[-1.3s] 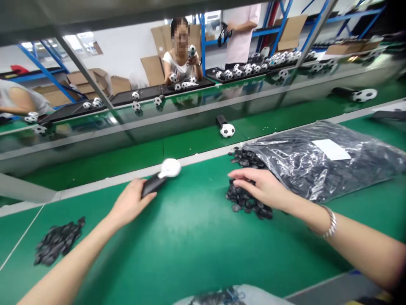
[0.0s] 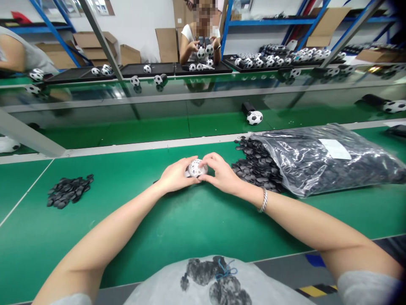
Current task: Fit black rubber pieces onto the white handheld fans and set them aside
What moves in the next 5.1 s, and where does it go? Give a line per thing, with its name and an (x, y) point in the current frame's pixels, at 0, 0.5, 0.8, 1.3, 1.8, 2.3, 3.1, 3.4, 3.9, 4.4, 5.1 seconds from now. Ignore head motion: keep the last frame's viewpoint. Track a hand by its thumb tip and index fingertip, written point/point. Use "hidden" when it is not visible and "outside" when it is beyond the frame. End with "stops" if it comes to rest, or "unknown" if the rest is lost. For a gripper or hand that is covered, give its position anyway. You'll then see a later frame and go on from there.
black rubber piece: (199, 177) (200, 176) (193, 180) (190, 179) (190, 179) (190, 179) hidden hidden hidden hidden hidden
black rubber piece: hidden hidden hidden hidden hidden (227, 175) (210, 178) (204, 182) (204, 181) (207, 180) (201, 183)
left hand: (200, 180)/(198, 157) (199, 180)/(199, 160) (187, 176)/(202, 164) (187, 180)/(201, 163) (189, 182)/(200, 163) (189, 183)/(200, 163) (190, 183)/(200, 163) (202, 189)/(200, 162) (206, 187)/(201, 162) stops
right hand: (199, 177)/(199, 168) (206, 171)/(205, 162) (235, 165)/(236, 167) (238, 164)/(237, 165) (242, 171)/(241, 172) (231, 170)/(224, 171) (213, 178)/(208, 177) (206, 183)/(207, 183) (207, 181)/(204, 182) (212, 179)/(205, 180) (204, 184)/(201, 184)

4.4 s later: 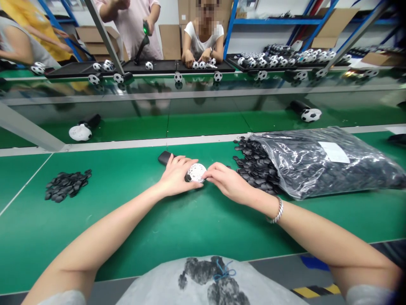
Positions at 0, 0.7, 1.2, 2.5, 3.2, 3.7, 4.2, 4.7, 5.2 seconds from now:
black rubber piece: hidden hidden hidden hidden hidden (225, 166) (211, 175) (199, 185) (195, 184)
right hand: (209, 178)/(203, 179) (201, 183)/(198, 183) (204, 178)/(200, 165) (201, 180)/(199, 165) (226, 166)/(223, 165) (227, 165)/(224, 167) (212, 176)/(207, 173) (202, 186)/(199, 188) (198, 185)/(196, 172)

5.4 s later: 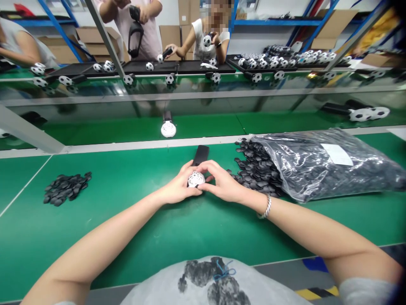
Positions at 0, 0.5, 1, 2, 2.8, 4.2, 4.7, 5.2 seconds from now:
black rubber piece: hidden hidden (219, 167) (200, 181) stops
left hand: (200, 192)/(202, 171) (199, 192)/(202, 171) (191, 190)/(199, 167) (201, 186)/(200, 170) (198, 184)/(201, 172) (196, 185)/(200, 170) (200, 187)/(199, 169) (198, 184)/(199, 169)
right hand: (198, 188)/(196, 174) (234, 159)/(237, 158) (222, 168)/(217, 165) (200, 183)/(199, 179) (199, 185)/(200, 177) (199, 185)/(201, 179) stops

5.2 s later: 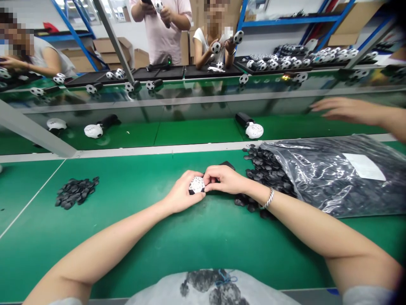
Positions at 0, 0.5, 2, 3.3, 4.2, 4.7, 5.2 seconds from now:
white handheld fan with black handle: (198, 184) (199, 172) (237, 131) stops
white handheld fan with black handle: (99, 128) (99, 128) (139, 121) (199, 191) (198, 187) stops
black rubber piece: hidden hidden (246, 177) (205, 196) (196, 193) (194, 190) hidden
black rubber piece: hidden hidden hidden hidden hidden (234, 179) (213, 195)
left hand: (203, 194)/(205, 178) (199, 181)/(199, 167) (149, 133)/(142, 107) (205, 201)/(206, 175) (190, 187)/(208, 176) (189, 187)/(209, 175) (201, 200)/(208, 174)
right hand: (205, 193)/(206, 186) (216, 182)/(216, 176) (249, 178)/(244, 177) (207, 199)/(211, 198) (237, 182)/(236, 182) (234, 182)/(231, 181) (216, 197)/(213, 196)

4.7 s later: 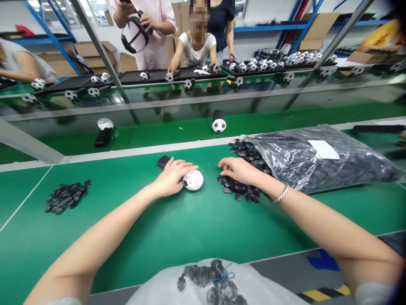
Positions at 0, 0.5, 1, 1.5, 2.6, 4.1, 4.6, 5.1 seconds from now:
black rubber piece: (221, 170) (203, 185) (199, 184) (198, 184) hidden hidden hidden hidden
left hand: (181, 180)/(198, 168) (192, 191)/(198, 167) (200, 189)/(198, 168) (200, 191)/(198, 168) (198, 194)/(203, 169) (202, 192)/(203, 173) (186, 191)/(191, 170) (186, 192)/(192, 170)
right hand: (221, 173)/(219, 172) (205, 186)/(203, 186) (202, 185)/(203, 184) (217, 181)/(218, 176) (210, 182)/(204, 182) (214, 182)/(215, 178) (221, 181)/(221, 181) (212, 184)/(215, 182)

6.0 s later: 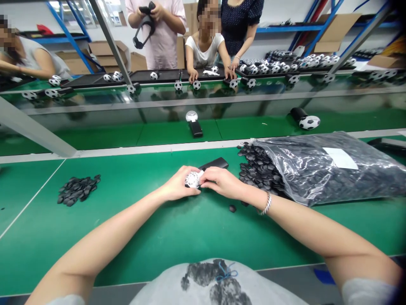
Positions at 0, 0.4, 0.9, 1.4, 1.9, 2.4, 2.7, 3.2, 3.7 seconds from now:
white handheld fan with black handle: (196, 178) (196, 177) (195, 178) (195, 178) (197, 177) (196, 167) (196, 170) (193, 179) (191, 180)
left hand: (199, 192)/(201, 172) (201, 189)/(201, 173) (199, 189)/(201, 173) (199, 188)/(201, 173) (199, 192)/(200, 173) (192, 178)/(195, 161) (192, 183)/(195, 166) (192, 192)/(198, 174) (192, 192)/(197, 174)
right hand: (202, 186)/(201, 186) (201, 184)/(202, 184) (198, 186)/(202, 182) (199, 185)/(200, 183) (204, 182)/(204, 183) (196, 195)/(194, 193) (201, 192)/(198, 192) (201, 182)/(197, 179) (197, 186)/(192, 188)

